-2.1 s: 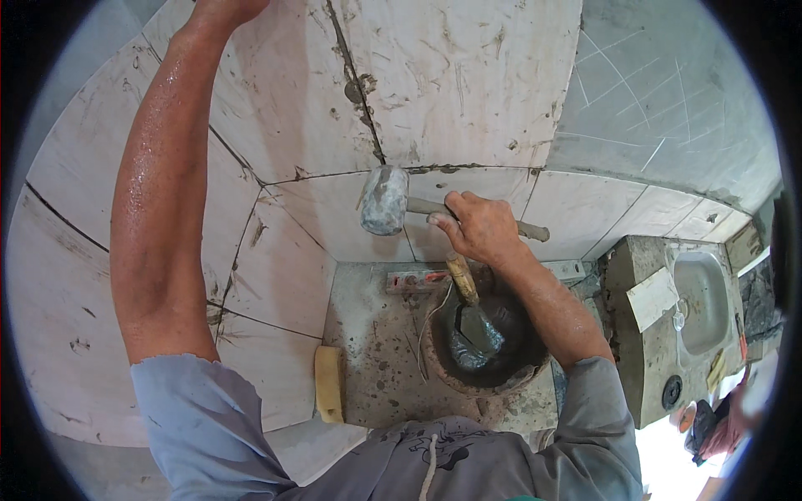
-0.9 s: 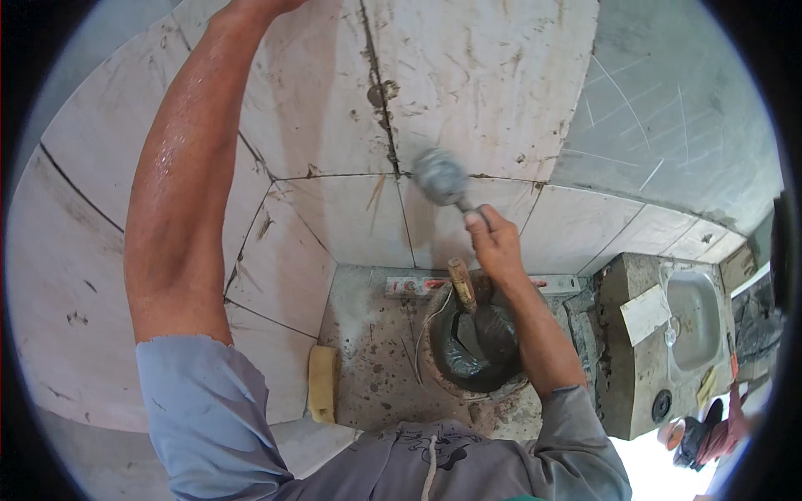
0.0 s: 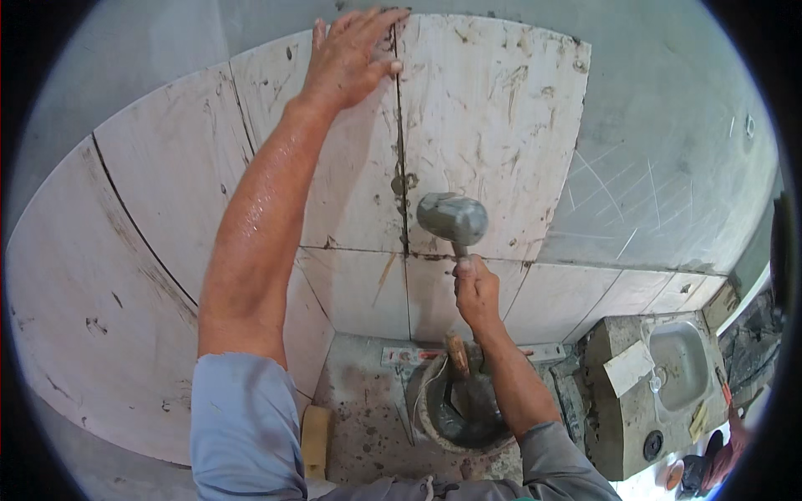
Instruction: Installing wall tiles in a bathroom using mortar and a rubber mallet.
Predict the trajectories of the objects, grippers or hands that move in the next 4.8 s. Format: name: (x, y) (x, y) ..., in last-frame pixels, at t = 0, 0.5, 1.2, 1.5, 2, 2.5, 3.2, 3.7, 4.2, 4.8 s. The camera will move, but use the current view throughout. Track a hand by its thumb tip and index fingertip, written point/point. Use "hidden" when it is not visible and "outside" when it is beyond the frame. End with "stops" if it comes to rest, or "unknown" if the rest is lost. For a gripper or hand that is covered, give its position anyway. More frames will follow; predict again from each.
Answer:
rubber mallet: (454, 220) (463, 182) outside (512, 39) (571, 119) (613, 202) (579, 247) (568, 243) (574, 245) (571, 251)
left hand: (393, 63)/(402, 14) (393, 61)/(396, 10) (384, 57)/(383, 9) (394, 55)/(389, 6) (394, 53)/(393, 11) (383, 43)/(381, 2) (389, 45)/(385, 7) (384, 41)/(386, 5) (392, 42)/(387, 4) (403, 48)/(403, 5)
right hand: (461, 260)/(460, 270) (473, 226)/(463, 244) outside/(554, 36) outside/(553, 33) (593, 176)/(568, 200) (611, 241)/(583, 250) (575, 280)/(550, 291) (569, 275)/(545, 290) (574, 279)/(551, 291) (572, 282)/(549, 296)

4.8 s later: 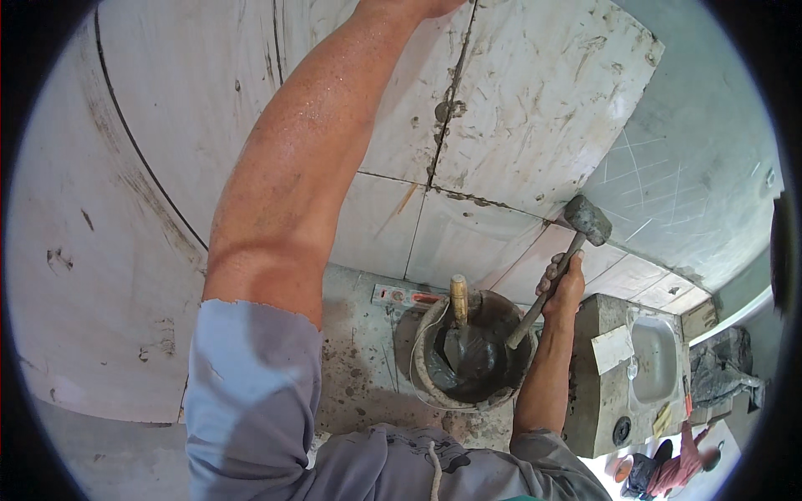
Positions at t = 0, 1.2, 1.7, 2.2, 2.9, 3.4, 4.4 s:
rubber mallet: (586, 222) (583, 226) (581, 223) (594, 235) (603, 269) (539, 269) (367, 345)
left hand: outside outside outside outside (370, 296)/(350, 271) (344, 337)/(333, 322) (339, 356)/(332, 343)
right hand: (582, 252)/(557, 260) (580, 257)/(555, 263) (576, 253)/(550, 262) (587, 265)/(561, 272) (598, 301)/(570, 311) (538, 304)/(510, 320) (384, 379)/(394, 368)

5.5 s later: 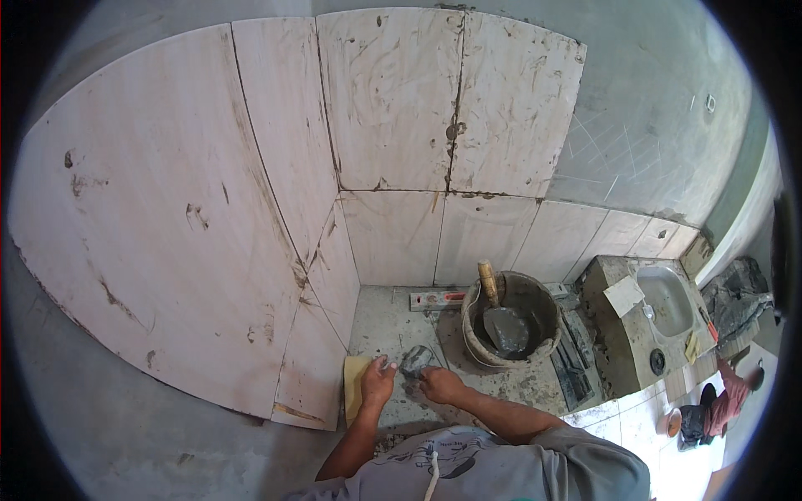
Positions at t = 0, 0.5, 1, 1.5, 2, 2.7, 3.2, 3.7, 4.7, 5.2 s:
right hand: (422, 387)/(426, 381) (420, 370)/(426, 365) (422, 370)/(429, 366) (419, 371)/(426, 366) (421, 370)/(426, 366) (420, 371)/(425, 366) (419, 372)/(425, 366) (418, 370)/(424, 366) (432, 375)/(435, 370) (492, 368)/(486, 372)

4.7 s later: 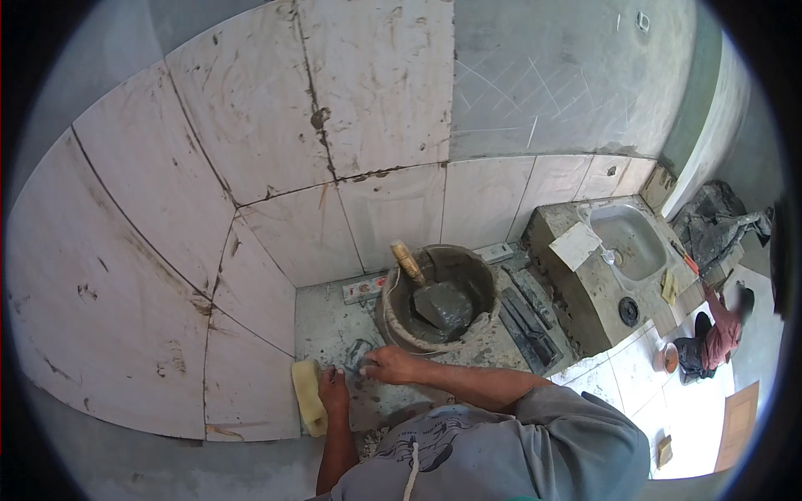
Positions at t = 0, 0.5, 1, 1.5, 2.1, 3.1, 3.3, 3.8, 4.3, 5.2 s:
left hand: (340, 371)/(333, 367) (364, 373)/(356, 372) (359, 396)/(348, 394) (362, 388)/(353, 387) (361, 382)/(354, 380) (356, 377)/(349, 376) (357, 376)/(350, 375) (353, 382)/(346, 380) (341, 362)/(334, 357) (336, 373)/(329, 370)
right hand: (366, 369)/(370, 363) (416, 357)/(416, 360) (418, 356)/(416, 359) (416, 343)/(414, 342) (415, 333)/(419, 333) (411, 328)/(418, 328) (411, 328)/(414, 328) (407, 331)/(408, 333) (413, 317)/(411, 313) (420, 293)/(422, 298)

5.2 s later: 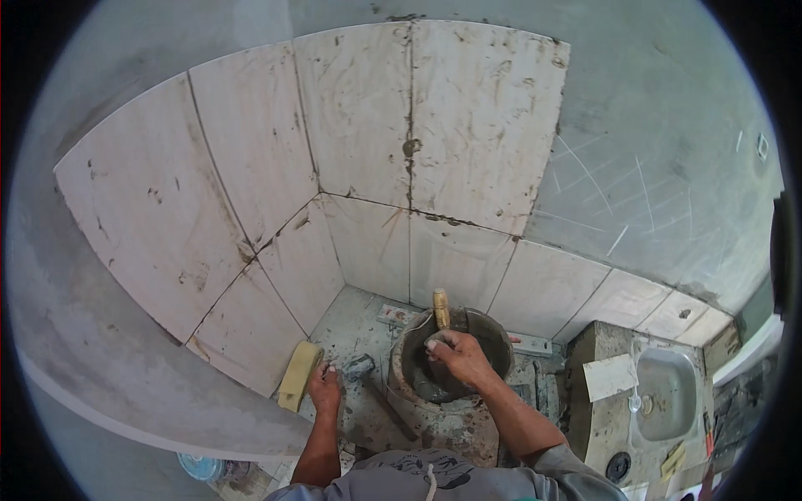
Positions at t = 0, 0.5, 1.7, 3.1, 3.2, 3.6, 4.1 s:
rubber mallet: (360, 369) (360, 369) (360, 369) (449, 190) (593, 176) (613, 94) (591, 84)
left hand: (331, 370)/(328, 364) (334, 357)/(329, 351) (391, 236)/(386, 225) (297, 166)/(285, 147) (290, 156)/(278, 133) (294, 153)/(276, 121) (453, 80)/(414, 53)
right hand: (431, 345)/(434, 351) (466, 310)/(466, 311) (504, 128)/(516, 109) (448, 267)/(441, 260) (589, 227)/(559, 228) (615, 130)/(589, 140) (599, 122)/(581, 140)

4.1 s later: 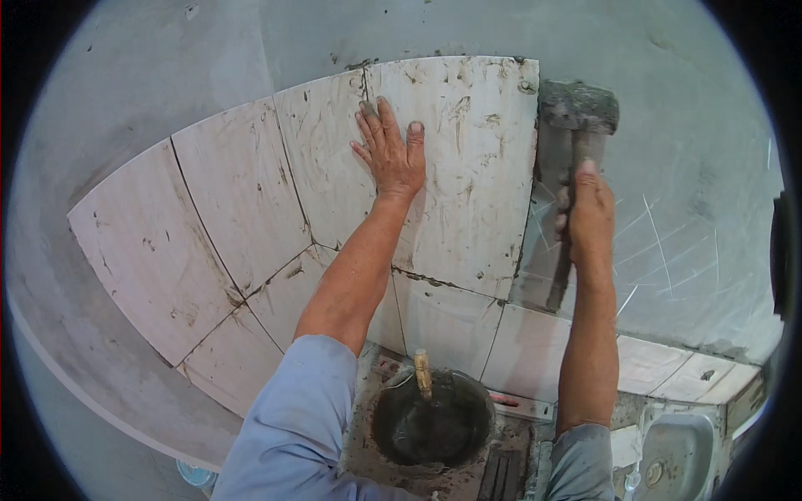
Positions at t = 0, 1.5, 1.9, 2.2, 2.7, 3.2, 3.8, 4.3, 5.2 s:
rubber mallet: (579, 110) (667, 144) (571, 118) (584, 127) (631, 132) (589, 128) (590, 128) (614, 162) (318, 139)
left hand: (422, 128)/(382, 102) (395, 136)/(371, 108) (390, 135)/(367, 107) (396, 131)/(371, 103) unknown
right hand: (590, 159)/(570, 185) (634, 178)/(603, 193) (579, 172)/(577, 190) (600, 173)/(579, 190) (618, 179)/(586, 205) (588, 174)/(574, 190) (578, 167)/(561, 205) (539, 184)/(509, 189) (308, 168)/(305, 181)

